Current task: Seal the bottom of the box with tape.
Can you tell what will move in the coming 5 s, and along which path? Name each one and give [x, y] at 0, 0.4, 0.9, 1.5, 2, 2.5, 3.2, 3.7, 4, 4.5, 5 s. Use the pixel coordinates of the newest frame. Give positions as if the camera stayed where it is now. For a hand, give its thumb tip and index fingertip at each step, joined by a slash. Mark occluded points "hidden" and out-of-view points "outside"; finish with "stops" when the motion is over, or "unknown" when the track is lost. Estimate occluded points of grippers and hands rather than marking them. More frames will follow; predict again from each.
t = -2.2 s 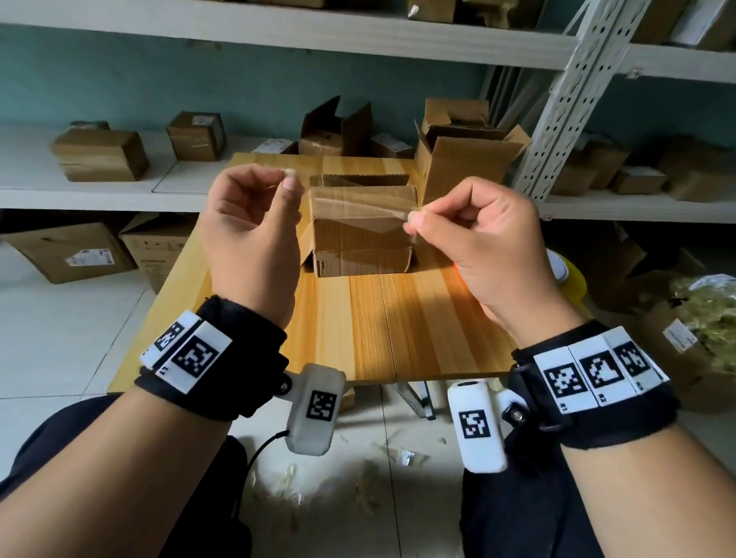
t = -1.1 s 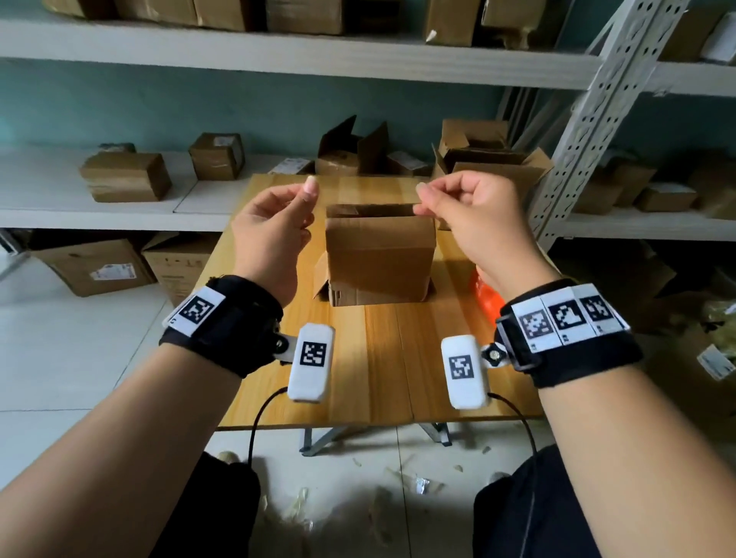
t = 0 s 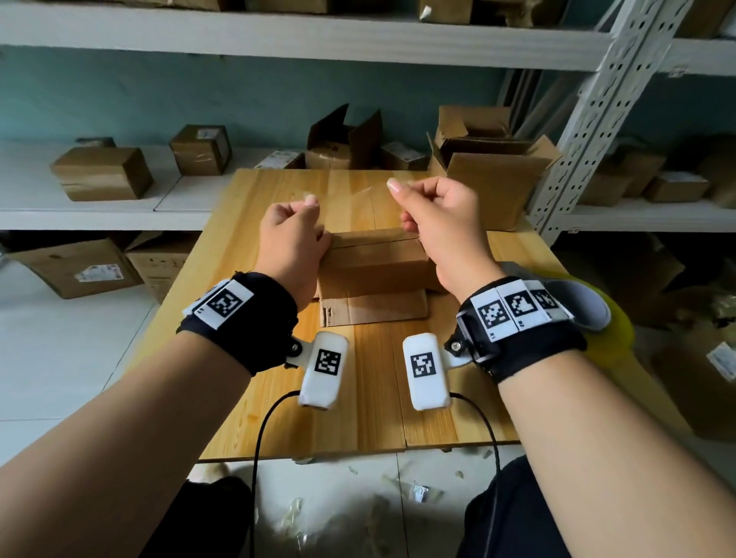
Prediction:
small brown cardboard box: [375, 274] [371, 294] [379, 310] [379, 309] [381, 308] [379, 310] [379, 312] [371, 315] [372, 314] [378, 316] [381, 318]
long clear tape strip: [351, 197] [350, 231] [357, 251] [359, 259] [363, 263] [360, 263] [365, 268] [360, 268] [363, 270] [370, 283] [377, 286]
left hand: [315, 200]/[312, 207] [310, 226]/[307, 230] [314, 247]/[303, 252] [316, 261]/[306, 274] [321, 272]/[316, 284] [316, 268]/[313, 287] [322, 268]/[309, 289] [314, 265]/[303, 273] [313, 263]/[292, 265] [318, 265]/[293, 266] [324, 266]/[298, 268]
right hand: [398, 184]/[401, 195] [389, 217]/[402, 235] [404, 233]/[413, 250] [405, 237]/[419, 253] [408, 240]/[422, 256] [407, 244]/[422, 261] [409, 250]/[427, 258] [404, 249]/[423, 262] [406, 249]/[419, 263] [414, 266]/[430, 280] [417, 286]/[435, 297]

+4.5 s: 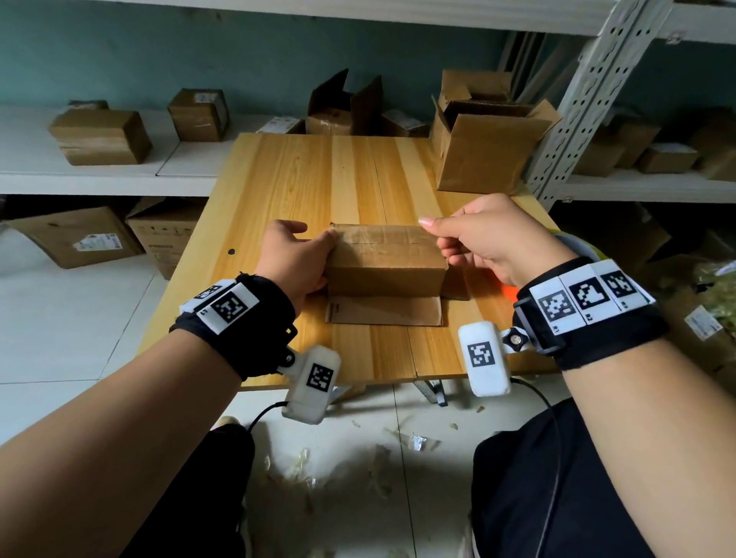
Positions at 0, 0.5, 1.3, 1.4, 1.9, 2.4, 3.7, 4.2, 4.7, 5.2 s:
small brown cardboard box: [385, 270] [389, 272] [391, 273] [389, 274] [383, 272] [382, 273] [386, 243] [380, 191] [389, 197] [390, 211]
long clear tape strip: [379, 236] [386, 239] [387, 240] [385, 240] [378, 237] [378, 236] [381, 208] [379, 169] [388, 183] [386, 206]
left hand: [331, 219]/[306, 221] [336, 220]/[311, 223] [339, 221]/[332, 233] [339, 220]/[332, 233] [342, 198]/[336, 216] [342, 230]/[331, 240] [335, 201]/[327, 221] [313, 156]/[331, 158] [360, 177]/[354, 165] [331, 145]/[355, 175]
right hand: [422, 218]/[436, 234] [424, 239]/[440, 250] [428, 233]/[447, 197] [428, 231]/[424, 197] [425, 235]/[410, 218] [427, 238]/[411, 219] [436, 188]/[439, 187] [450, 154]/[444, 130] [457, 148]/[443, 145] [429, 170]/[426, 168]

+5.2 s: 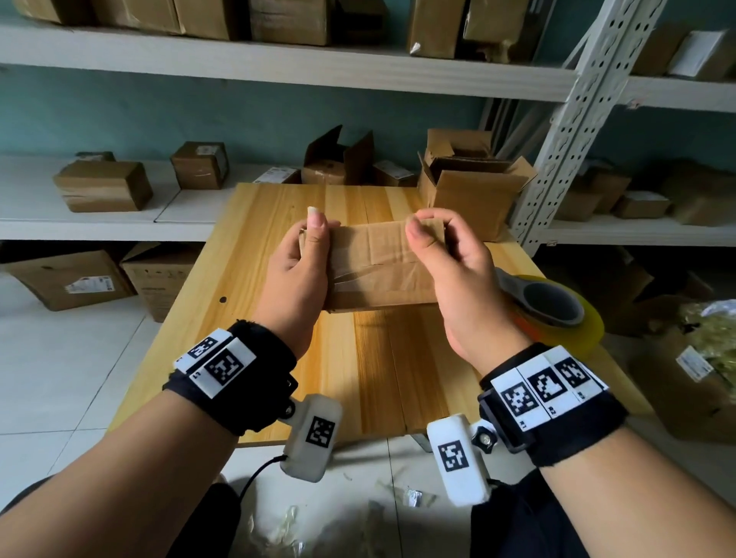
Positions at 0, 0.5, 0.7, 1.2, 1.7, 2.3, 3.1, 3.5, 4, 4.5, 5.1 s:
small brown cardboard box: [377, 265] [381, 250] [372, 249] [366, 262] [377, 271] [386, 287] [375, 286] [381, 290] [358, 267] [362, 297] [370, 279]
long clear tape strip: [374, 260] [380, 245] [372, 240] [364, 248] [377, 253] [384, 261] [373, 262] [381, 266] [357, 248] [369, 264] [374, 249]
left hand: [320, 206]/[344, 230] [364, 232]/[351, 237] [373, 235]/[348, 229] [346, 226]/[344, 240] [368, 232]/[346, 243] [374, 248]/[335, 245] [351, 235]/[335, 242] [328, 221]/[351, 264] [350, 233]/[328, 227] [371, 266]/[342, 226] [383, 249]/[330, 230]
right hand: [413, 228]/[411, 225] [372, 244]/[436, 196] [389, 229]/[433, 194] [404, 225]/[449, 188] [394, 231]/[425, 196] [378, 249]/[416, 234] [394, 234]/[424, 238] [423, 226]/[425, 247] [413, 230]/[409, 258] [400, 239]/[404, 270] [414, 249]/[419, 246]

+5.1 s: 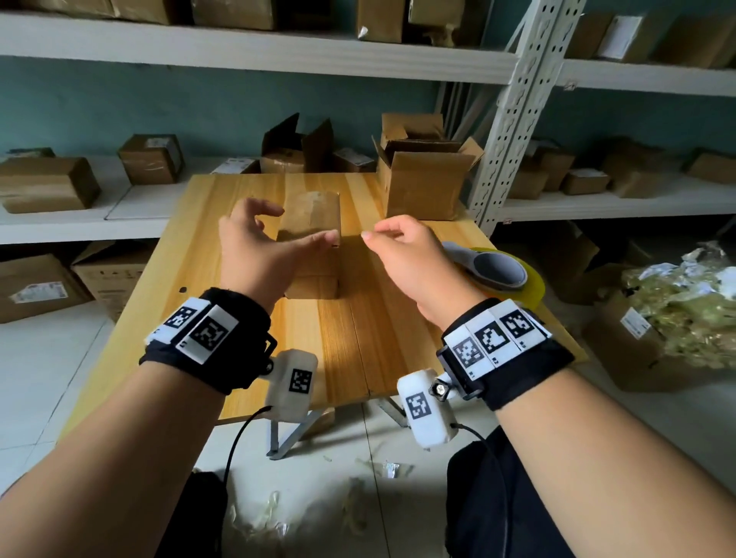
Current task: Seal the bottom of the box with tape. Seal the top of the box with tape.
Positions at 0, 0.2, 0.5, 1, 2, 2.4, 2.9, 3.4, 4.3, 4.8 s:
small brown cardboard box: [311, 242] [327, 244] [315, 234] stops
orange tape dispenser with tape roll: [496, 273] [496, 273] [466, 278] [430, 246] [381, 263] [381, 269] [390, 272] [429, 278] [422, 267] [429, 274]
short clear tape strip: hidden hidden hidden hidden hidden hidden hidden [329, 249] [360, 255] [344, 255]
left hand: [336, 225]/[284, 211] [310, 223]/[297, 234] [355, 250]/[363, 275] [344, 241]/[349, 252] [312, 208]/[344, 239] [335, 240]/[348, 246] [331, 229]/[339, 239] [289, 216]/[294, 221] [359, 256]/[359, 252] [345, 237]/[347, 236]
right hand: [367, 225]/[373, 223] [402, 220]/[413, 221] [427, 278]/[474, 250] [442, 221]/[439, 222] [364, 229]/[382, 234] [368, 240]/[383, 242] [374, 250]/[391, 251] [412, 259]/[428, 262] [396, 245]/[447, 245] [405, 228]/[422, 248]

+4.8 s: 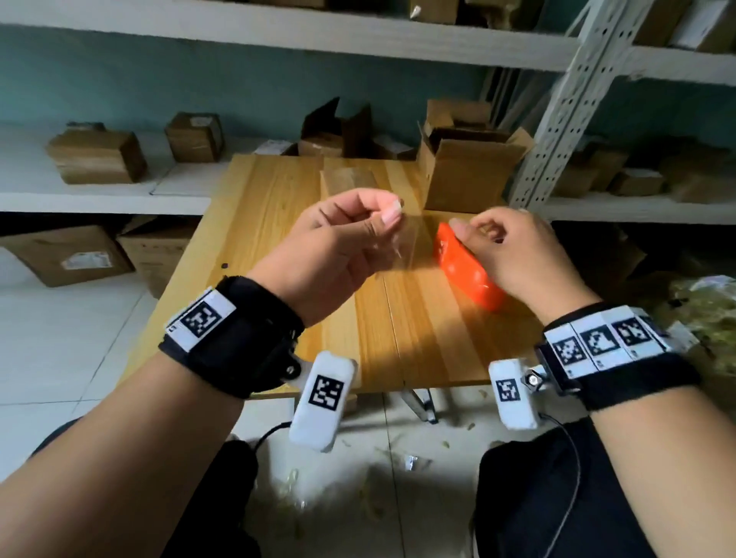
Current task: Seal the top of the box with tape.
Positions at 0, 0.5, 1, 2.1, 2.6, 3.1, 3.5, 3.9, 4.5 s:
orange tape dispenser with tape roll: [474, 266] [513, 258] stops
short clear tape strip: [394, 239] [369, 230] [379, 231] [364, 186] [380, 198] [370, 209] [366, 205] [365, 211] [362, 211]
left hand: [396, 221]/[398, 220] [349, 196]/[349, 203] [318, 177]/[347, 202] [315, 160]/[311, 160] [350, 190]/[348, 195] [343, 188]/[340, 199] [338, 187]/[333, 197] [335, 197]/[330, 206] [333, 193]/[321, 204]
right hand: [452, 216]/[466, 240] [406, 236]/[378, 230] [402, 233]/[401, 234] [420, 189]/[426, 177] [415, 194]/[417, 185] [405, 201]/[408, 195] [398, 191]/[401, 192] [396, 197]/[403, 201] [390, 196]/[400, 193]

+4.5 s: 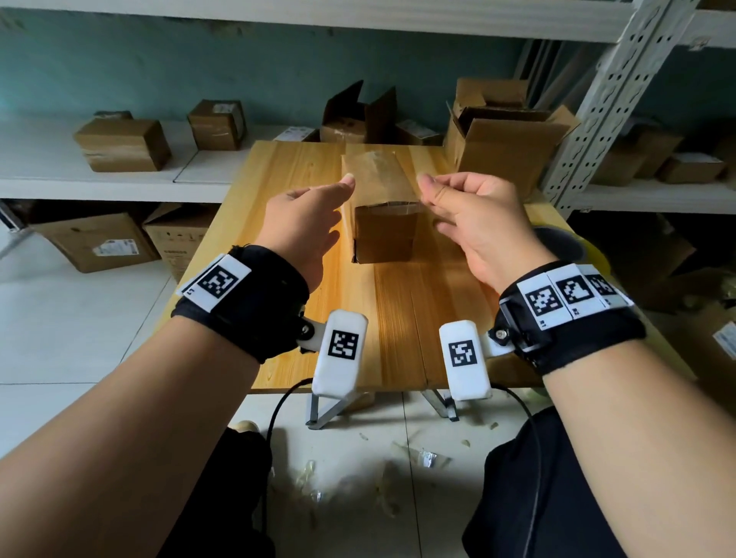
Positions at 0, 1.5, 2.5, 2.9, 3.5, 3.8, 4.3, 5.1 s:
short clear tape strip: [386, 198] [379, 222] stops
left hand: [356, 177]/[343, 190] [341, 201]/[327, 209] [342, 209]/[331, 214] [350, 221]/[346, 227] [356, 225]/[345, 243] [357, 222]/[346, 245] [351, 215]/[346, 224] [350, 201]/[351, 236]
right hand: [417, 181]/[428, 178] [414, 202]/[431, 197] [414, 215]/[426, 209] [411, 219]/[419, 225] [406, 218]/[422, 248] [406, 219]/[416, 245] [406, 216]/[417, 223] [416, 205]/[425, 251]

